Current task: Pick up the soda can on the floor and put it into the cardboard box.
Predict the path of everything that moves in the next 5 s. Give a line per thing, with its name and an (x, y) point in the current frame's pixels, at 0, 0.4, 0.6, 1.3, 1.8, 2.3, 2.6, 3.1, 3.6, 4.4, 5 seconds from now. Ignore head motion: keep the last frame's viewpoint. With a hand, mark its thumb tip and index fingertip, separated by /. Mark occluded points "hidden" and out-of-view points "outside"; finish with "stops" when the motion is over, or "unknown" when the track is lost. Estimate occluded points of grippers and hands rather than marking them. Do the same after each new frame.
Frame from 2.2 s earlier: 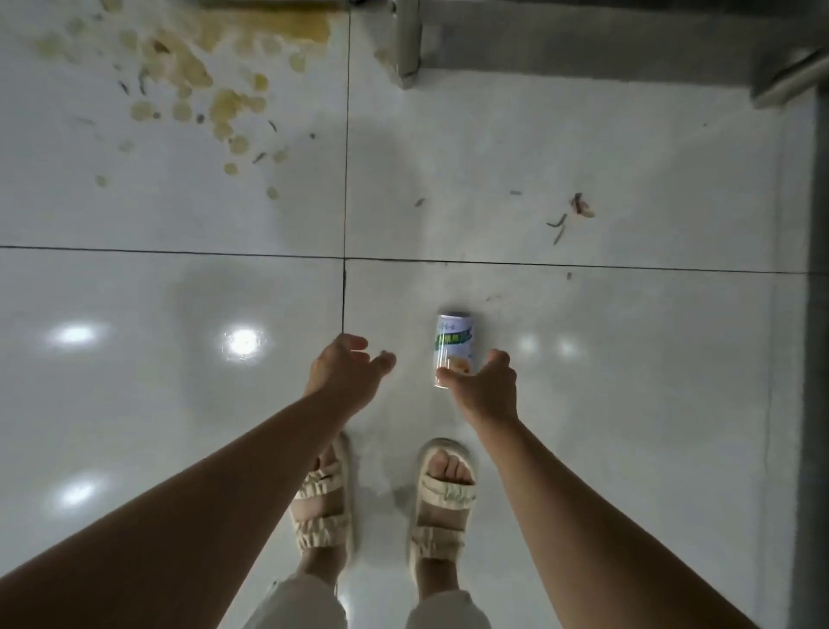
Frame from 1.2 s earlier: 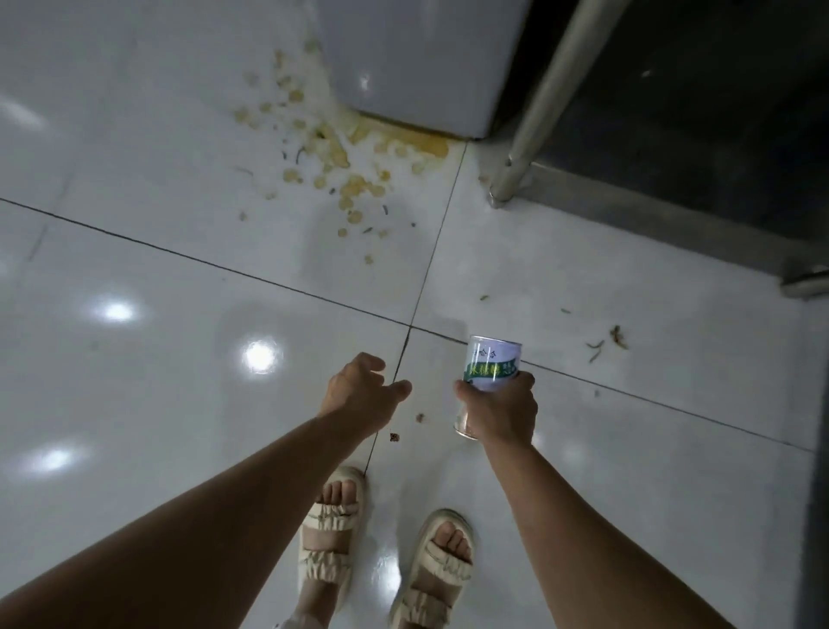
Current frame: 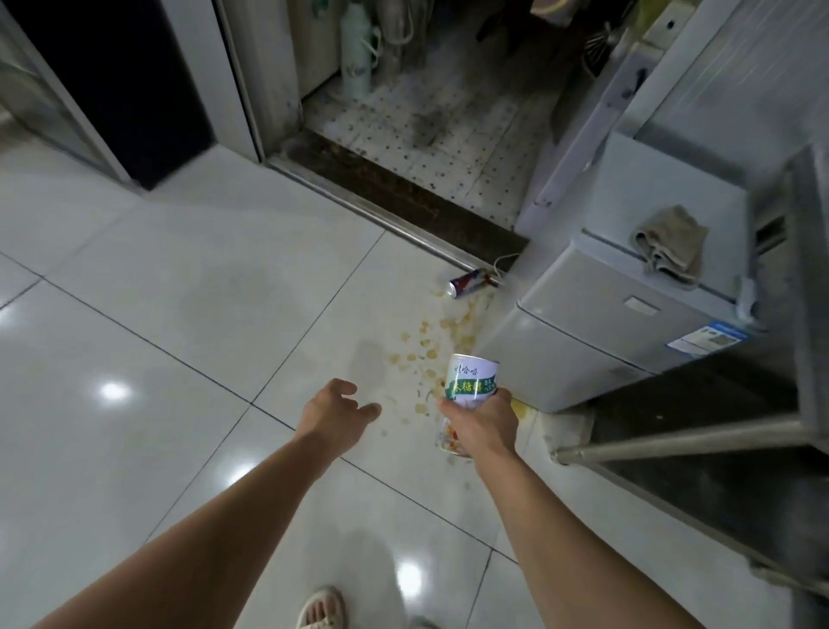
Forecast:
white can with green band: (466, 405) (463, 288) (469, 243) (464, 187) (478, 234) (462, 286) (457, 304) (458, 303) (462, 238) (490, 128) (185, 253)
tall Pabst Blue Ribbon can: (469, 283) (469, 283) (469, 283) (469, 283) (469, 283) (469, 283) (468, 281) (466, 280) (459, 211) (516, 108) (374, 218)
left hand: (377, 401)/(356, 387) (382, 250)/(364, 245) (397, 196)/(379, 194) (417, 132)/(410, 135) (461, 195)/(454, 194) (457, 265)/(454, 258) (463, 286)/(458, 274) (459, 287)/(456, 274) (451, 213)/(451, 202) (485, 89)/(502, 91) (299, 180)/(370, 177)
right hand: (439, 398)/(479, 398) (439, 277)/(477, 286) (446, 228)/(483, 242) (450, 166)/(478, 194) (469, 218)/(489, 241) (455, 275)/(473, 290) (451, 294)/(468, 308) (452, 293)/(468, 307) (456, 226)/(472, 245) (486, 112)/(500, 141) (227, 223)/(182, 296)

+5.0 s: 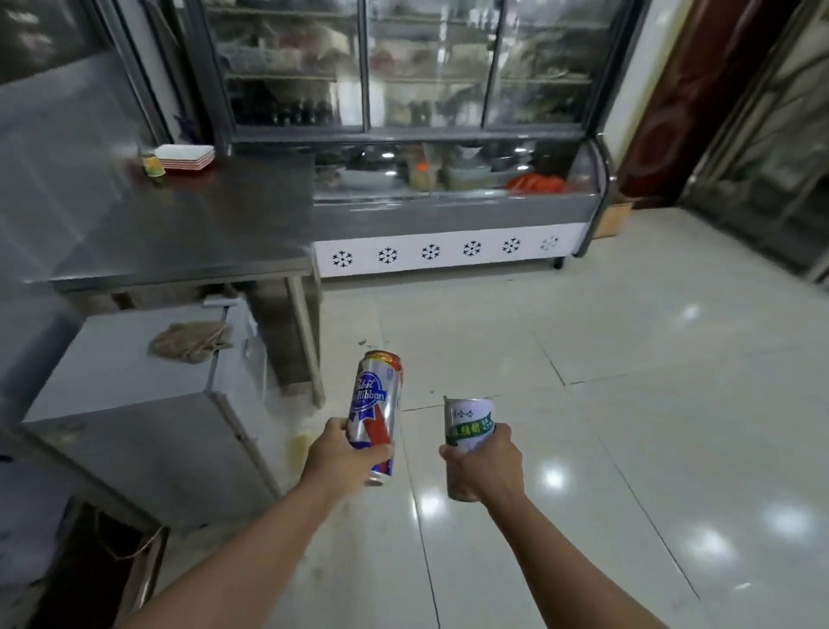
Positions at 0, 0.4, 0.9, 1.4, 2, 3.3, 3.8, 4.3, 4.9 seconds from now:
white can with green band: (469, 447) (703, 447) outside outside outside outside outside outside (810, 96)
tall Pabst Blue Ribbon can: (373, 416) (590, 377) (775, 308) outside outside outside outside outside (782, 97)
left hand: (392, 447)/(357, 425) (605, 410)/(566, 378) (786, 335)/(746, 310) outside outside outside outside outside (795, 98)/(778, 101)
right hand: (443, 447)/(481, 434) (676, 435)/(716, 442) outside outside outside outside outside outside (808, 94)/(809, 95)

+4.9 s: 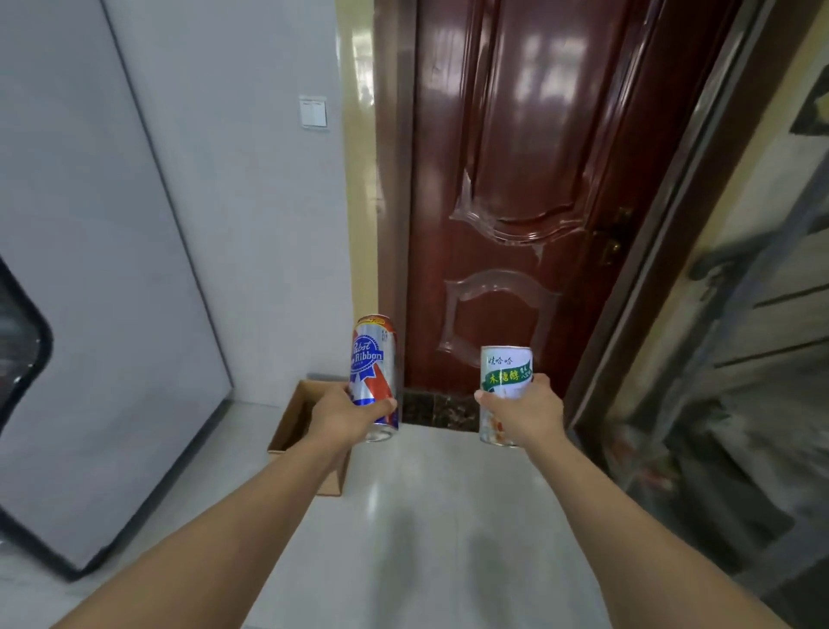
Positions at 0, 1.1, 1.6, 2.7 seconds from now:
white can with green band: (505, 394) (384, 273) (350, 291) (327, 402)
tall Pabst Blue Ribbon can: (374, 376) (324, 294) (324, 312) (315, 425)
left hand: (395, 399)/(360, 388) (342, 294)/(316, 307) (339, 307)/(322, 324) (325, 417)/(315, 435)
right hand: (477, 390)/(519, 382) (373, 277)/(383, 269) (344, 295)/(348, 288) (324, 408)/(324, 400)

